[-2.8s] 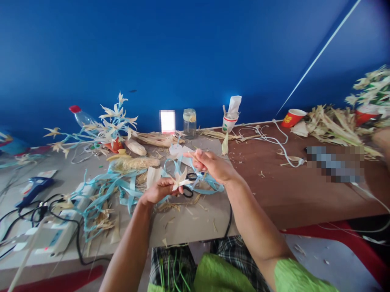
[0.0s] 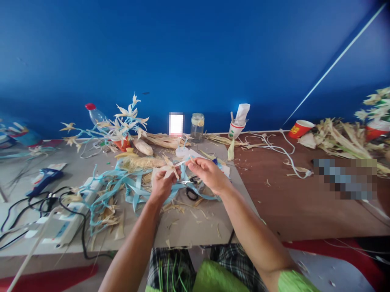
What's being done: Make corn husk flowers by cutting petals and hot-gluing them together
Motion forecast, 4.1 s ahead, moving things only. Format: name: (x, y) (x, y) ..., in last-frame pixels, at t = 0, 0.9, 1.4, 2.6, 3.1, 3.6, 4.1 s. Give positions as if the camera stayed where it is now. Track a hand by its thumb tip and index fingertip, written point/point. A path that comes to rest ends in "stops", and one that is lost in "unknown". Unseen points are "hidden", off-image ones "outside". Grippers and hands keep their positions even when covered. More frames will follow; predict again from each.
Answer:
corn husk flower: (171, 169) (178, 168) (187, 139) stops
left hand: (177, 170)/(178, 173) (181, 172)/(180, 179) (183, 172)/(184, 173) (181, 172)/(183, 172) (172, 166)/(173, 166) (157, 165)/(159, 162) (169, 166)/(170, 164)
right hand: (188, 163)/(188, 170) (176, 172)/(178, 168) (189, 141)/(190, 143) (188, 147)/(187, 143) (193, 157)/(193, 163) (189, 171)/(187, 173) (189, 173)/(184, 173)

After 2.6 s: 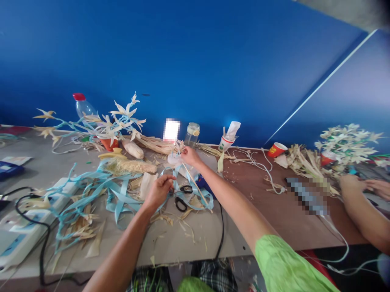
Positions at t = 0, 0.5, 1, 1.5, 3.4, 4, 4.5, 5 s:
large curled corn husk: (147, 185) hidden hidden hidden hidden (134, 176) stops
left hand: (174, 180)/(176, 180) (167, 173)/(166, 173) (149, 170)/(152, 167) (163, 172)/(164, 170) (123, 172)/(120, 161) (129, 168)/(127, 161) (159, 173)/(162, 170) (169, 173)/(166, 161)
right hand: (181, 154)/(181, 150) (189, 166)/(188, 171) (183, 179)/(180, 181) (182, 182)/(177, 181) (181, 180)/(180, 180) (182, 180)/(180, 180) (182, 181)/(183, 173) (180, 184)/(179, 178)

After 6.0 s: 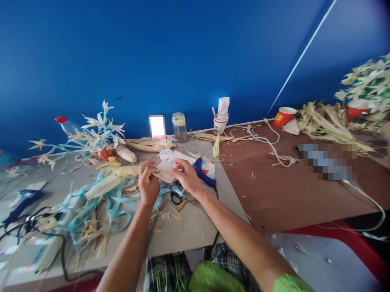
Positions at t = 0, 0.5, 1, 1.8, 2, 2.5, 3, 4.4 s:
small flat corn husk sheet: (166, 171) (177, 161) (175, 162) (169, 166) (170, 164) (173, 165) (182, 157) (174, 173)
narrow corn husk strip: hidden hidden hidden hidden hidden hidden (163, 172) (152, 163)
left hand: (155, 172)/(159, 173) (163, 175)/(162, 167) (157, 169)/(156, 165) (171, 175)/(171, 175) (172, 176)/(172, 176) (173, 175)/(171, 175) (168, 178)/(168, 179) (156, 169)/(153, 170)
right hand: (171, 169)/(172, 163) (182, 163)/(182, 165) (181, 165)/(180, 166) (172, 171)/(176, 173) (173, 171)/(178, 174) (174, 169)/(178, 173) (184, 161)/(188, 166) (178, 185)/(177, 186)

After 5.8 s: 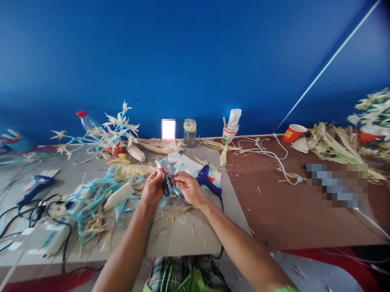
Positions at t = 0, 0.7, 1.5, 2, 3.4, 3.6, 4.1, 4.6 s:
black-handled scissors: (168, 182) (169, 189) (175, 183) (187, 172) (198, 168) (200, 167) (195, 170) (185, 144)
narrow corn husk strip: (158, 165) (166, 173) (167, 175) (173, 173) (185, 175) (183, 174) (182, 177) (171, 170)
left hand: (162, 173)/(160, 174) (171, 176)/(169, 177) (169, 177)/(168, 178) (174, 175)/(173, 177) (179, 180)/(180, 178) (177, 179)/(176, 174) (174, 177)/(180, 180) (169, 172)/(175, 179)
right hand: (177, 182)/(173, 184) (172, 186)/(170, 183) (175, 188)/(173, 183) (179, 176)/(181, 168) (191, 169)/(195, 162) (194, 167)/(198, 160) (188, 170)/(192, 163) (179, 148)/(181, 138)

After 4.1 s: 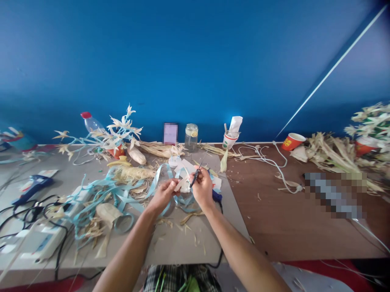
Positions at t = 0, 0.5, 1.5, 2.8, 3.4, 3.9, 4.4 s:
black-handled scissors: (196, 174) (187, 148) (173, 134) (173, 136) (184, 137) (193, 175) (191, 178)
narrow corn husk strip: (183, 181) (173, 173) (172, 177) (172, 177) (170, 176) (182, 182) (181, 185)
right hand: (190, 175)/(193, 168) (181, 152)/(183, 142) (173, 139)/(171, 132) (173, 142)/(171, 134) (179, 142)/(180, 133) (185, 180)/(188, 168) (185, 183)/(187, 175)

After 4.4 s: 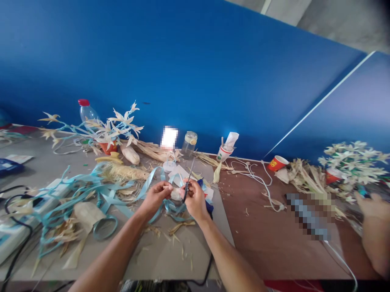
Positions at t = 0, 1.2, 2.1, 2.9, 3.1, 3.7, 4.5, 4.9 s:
black-handled scissors: (187, 185) (182, 192) (173, 198) stops
narrow corn husk strip: (176, 191) (164, 182) (161, 180) stops
left hand: (174, 186)/(172, 190) (163, 179)/(160, 181) (162, 178)/(160, 179) (163, 178)/(160, 179) (163, 178)/(160, 179) (162, 178)/(160, 180) (158, 175)/(157, 181) (157, 175)/(157, 180)
right hand: (180, 190)/(183, 181) (174, 197)/(176, 188) (168, 207)/(170, 198) (168, 204)/(170, 200) (168, 205)/(170, 200) (169, 204)/(169, 201) (168, 206)/(169, 204) (170, 206)/(168, 204)

